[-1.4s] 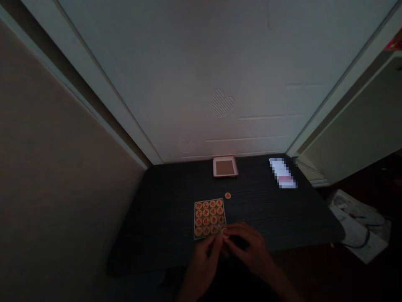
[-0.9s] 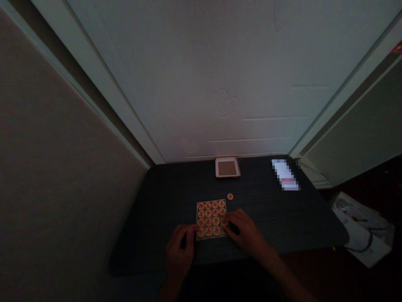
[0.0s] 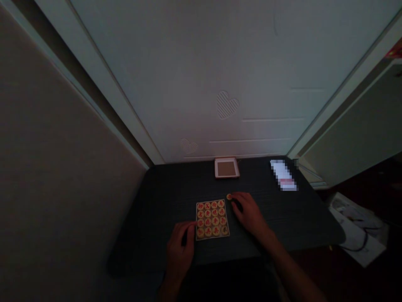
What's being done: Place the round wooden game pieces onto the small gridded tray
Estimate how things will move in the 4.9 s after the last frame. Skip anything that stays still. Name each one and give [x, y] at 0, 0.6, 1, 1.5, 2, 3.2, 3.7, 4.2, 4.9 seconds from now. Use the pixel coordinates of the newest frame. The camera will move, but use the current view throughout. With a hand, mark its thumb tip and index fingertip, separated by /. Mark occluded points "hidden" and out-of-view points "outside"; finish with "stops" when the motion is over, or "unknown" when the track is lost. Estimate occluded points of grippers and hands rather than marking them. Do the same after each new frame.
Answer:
round wooden game piece: [229, 196] [234, 214] [229, 232] [230, 234] [229, 233] [239, 233] [235, 235] [237, 240] [238, 238]
left hand: [192, 228]/[196, 225] [198, 231]/[201, 229] [233, 238]/[230, 230] [228, 234]/[230, 230] [227, 237]/[228, 229] [236, 243]/[240, 235] [232, 243]/[234, 232] [234, 243]/[235, 235] [233, 242]/[238, 236]
right hand: [233, 205]/[229, 199] [238, 219]/[233, 211] [236, 244]/[227, 235] [232, 243]/[227, 230] [233, 240]/[227, 229] [237, 236]/[236, 233] [238, 238]/[232, 229] [237, 249]/[233, 233] [237, 248]/[234, 233]

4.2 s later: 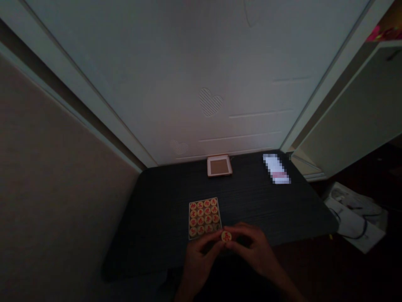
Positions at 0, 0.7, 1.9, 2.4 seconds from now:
round wooden game piece: [226, 237] [228, 236] [224, 234] [226, 228]
left hand: [224, 240]/[225, 233] [223, 240]/[228, 234] [223, 234]/[223, 231] [210, 234]/[213, 230]
right hand: [226, 246]/[222, 231] [227, 245]/[223, 230] [225, 243]/[219, 228] [226, 231]/[223, 225]

